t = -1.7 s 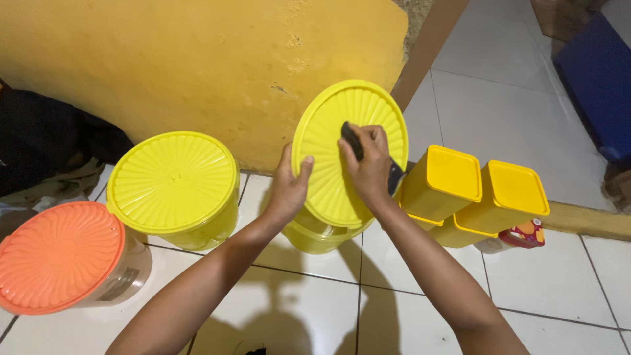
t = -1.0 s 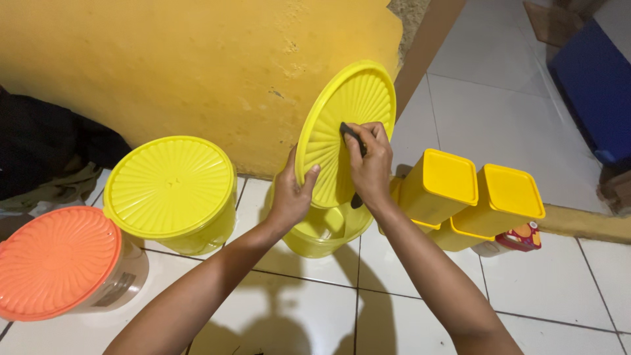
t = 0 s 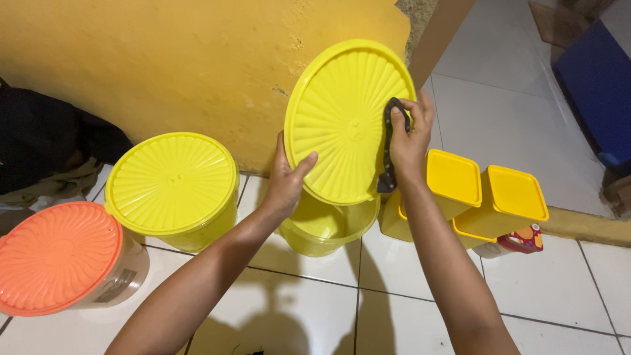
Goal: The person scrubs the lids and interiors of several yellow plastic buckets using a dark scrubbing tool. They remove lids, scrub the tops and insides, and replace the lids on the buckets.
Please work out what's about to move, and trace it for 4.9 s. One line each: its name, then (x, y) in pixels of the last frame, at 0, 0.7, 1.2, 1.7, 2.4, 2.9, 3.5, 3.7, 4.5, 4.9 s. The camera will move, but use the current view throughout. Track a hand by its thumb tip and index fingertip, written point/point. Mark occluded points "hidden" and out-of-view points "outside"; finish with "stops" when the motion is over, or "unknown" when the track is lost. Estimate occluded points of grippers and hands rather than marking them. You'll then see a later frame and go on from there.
round yellow ribbed lid: (351, 123) (359, 161) (337, 134) (336, 128) (334, 133) (341, 126) (339, 126) (339, 125) (346, 143) (366, 156)
dark dotted scrubbing cloth: (391, 143) (379, 127) (340, 150) (341, 145) (335, 151) (354, 150) (357, 161) (347, 155) (342, 150) (354, 124)
left hand: (315, 154)/(302, 127) (318, 159)/(328, 156) (307, 160)/(318, 163) (308, 162)/(318, 159) (306, 162)/(316, 161) (311, 162)/(322, 157) (313, 161)/(323, 160) (312, 160)/(323, 157) (311, 160)/(323, 161) (327, 170)/(335, 170)
right hand: (396, 111)/(398, 106) (373, 125)/(375, 114) (337, 154)/(339, 148) (336, 152)/(338, 144) (331, 154)/(333, 148) (339, 146)/(346, 137) (341, 143)/(349, 138) (334, 152)/(343, 145) (331, 149)/(333, 137) (346, 117)/(348, 106)

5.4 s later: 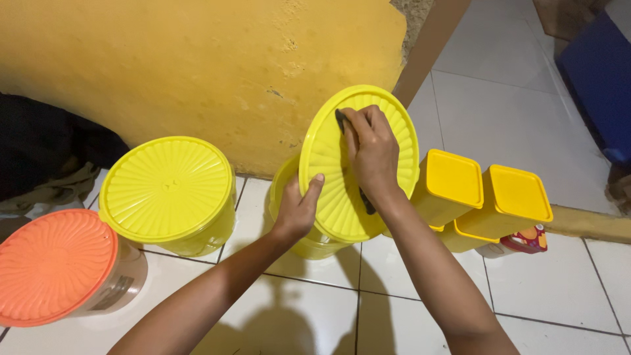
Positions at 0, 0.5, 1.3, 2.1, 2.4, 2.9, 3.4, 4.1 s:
round yellow ribbed lid: (359, 163) (363, 175) (367, 172) (350, 160) (354, 154) (350, 147) (341, 140) (337, 130)
dark dotted scrubbing cloth: (345, 128) (349, 129) (374, 117) (384, 183) (375, 178) (329, 152) (331, 151) (318, 160)
left hand: (320, 176)/(326, 174) (323, 182)/(329, 182) (324, 181)/(331, 179) (306, 166)/(317, 162) (309, 167)/(316, 161) (313, 169)/(315, 155) (307, 169)/(307, 155) (300, 164)/(308, 160)
right hand: (346, 127)/(345, 113) (349, 132)/(350, 120) (375, 117)/(377, 109) (335, 164)/(335, 147) (324, 162)/(323, 147) (326, 152)/(326, 138) (327, 154)/(327, 141) (314, 170)/(315, 159)

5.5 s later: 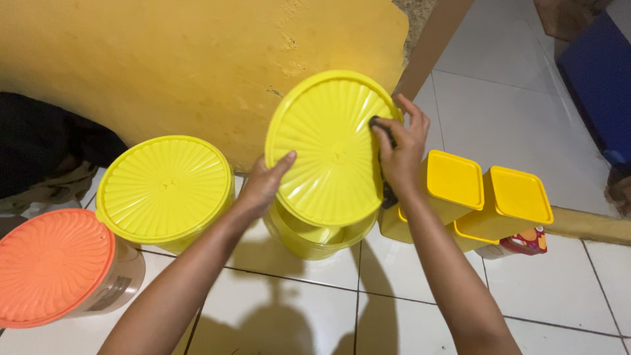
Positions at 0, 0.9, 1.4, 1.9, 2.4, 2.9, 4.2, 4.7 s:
round yellow ribbed lid: (334, 149) (328, 184) (322, 204) (322, 206) (321, 200) (320, 197) (319, 191) (318, 191)
dark dotted scrubbing cloth: (383, 143) (385, 163) (375, 183) (372, 186) (370, 182) (368, 179) (365, 174) (363, 174)
left hand: (293, 156)/(298, 153) (279, 161)/(271, 144) (276, 177)/(272, 163) (278, 180)/(274, 167) (277, 176)/(275, 163) (276, 172)/(275, 160) stops
right hand: (376, 131)/(378, 124) (377, 168)/(377, 146) (371, 193)/(368, 173) (370, 196)/(366, 177) (369, 189)/(365, 171) (366, 186)/(364, 168) (364, 179)/(364, 164) (363, 179)/(363, 165)

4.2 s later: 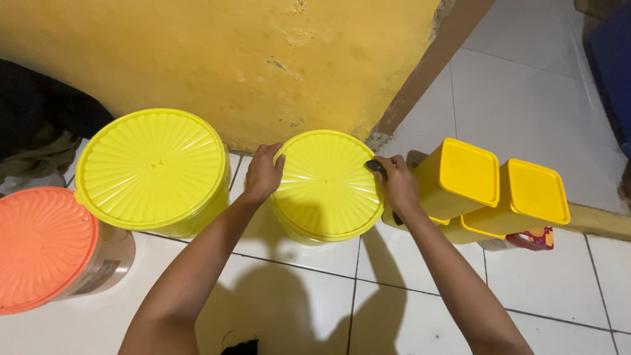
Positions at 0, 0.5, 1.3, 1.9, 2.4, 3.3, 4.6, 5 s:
dark dotted scrubbing cloth: (378, 169) (375, 168) (386, 203) (385, 204) (365, 213) (335, 240) (393, 218) (386, 171)
left hand: (283, 156)/(280, 144) (283, 156)/(281, 143) (320, 245)/(336, 210) (315, 242)/(333, 214) (324, 239)/(337, 217) (325, 230)/(338, 213) (323, 236)/(336, 219) (345, 250)/(358, 215)
right hand: (377, 174)/(377, 158) (375, 174)/(377, 159) (345, 245)/(339, 214) (350, 237)/(337, 215) (357, 224)/(349, 211) (337, 254)/(329, 239) (408, 196)/(406, 184) (384, 178)/(381, 168)

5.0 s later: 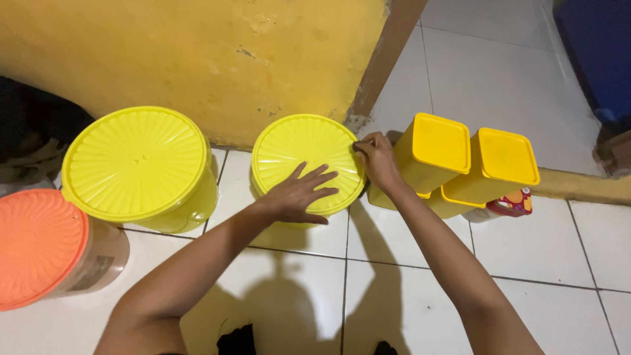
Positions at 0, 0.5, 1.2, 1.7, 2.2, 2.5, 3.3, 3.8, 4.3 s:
dark dotted scrubbing cloth: (361, 148) (363, 187) (360, 189) (361, 141) (362, 142) (356, 144) (353, 143) (376, 158) (360, 134)
left hand: (323, 225)/(335, 191) (329, 223)/(343, 189) (325, 220)/(343, 185) (337, 228)/(350, 189) (326, 213)/(326, 169) (327, 211)/(325, 167) (303, 166)/(294, 137) (304, 167)/(294, 136) (289, 130)/(280, 115)
right hand: (359, 155)/(356, 145) (364, 175)/(366, 172) (364, 180)/(362, 175) (359, 145)/(359, 142) (361, 150)/(358, 142) (356, 151)/(353, 147) (348, 146)/(350, 142) (341, 146)/(342, 145) (351, 126)/(357, 132)

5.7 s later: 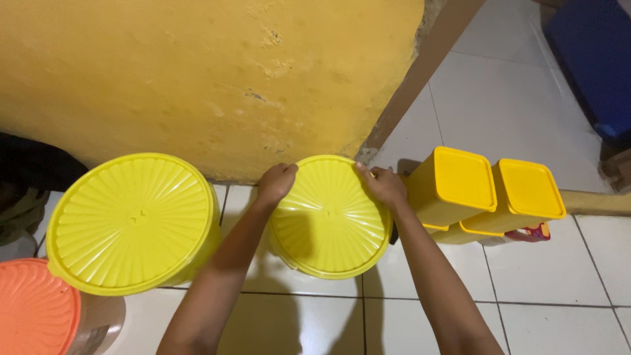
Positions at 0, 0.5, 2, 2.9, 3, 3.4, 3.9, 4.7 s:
dark dotted scrubbing cloth: (393, 229) (394, 232) (387, 210) (318, 203) (295, 212) (208, 221) (195, 238) (222, 229)
yellow bucket with lid: (134, 225) (134, 225) (134, 225) (134, 225) (134, 225) (134, 225) (137, 240) (163, 243)
left hand: (296, 163)/(291, 172) (304, 166)/(290, 179) (330, 240)/(318, 184) (302, 242)/(282, 183) (294, 245)/(271, 184) (195, 234)/(156, 190) (110, 224)/(73, 208) (87, 233)/(86, 222)
right hand: (358, 166)/(370, 179) (354, 166)/(365, 185) (331, 221)/(336, 187) (323, 210)/(317, 199) (291, 211)/(289, 200) (204, 229)/(202, 214) (183, 232)/(190, 213) (212, 225)/(217, 214)

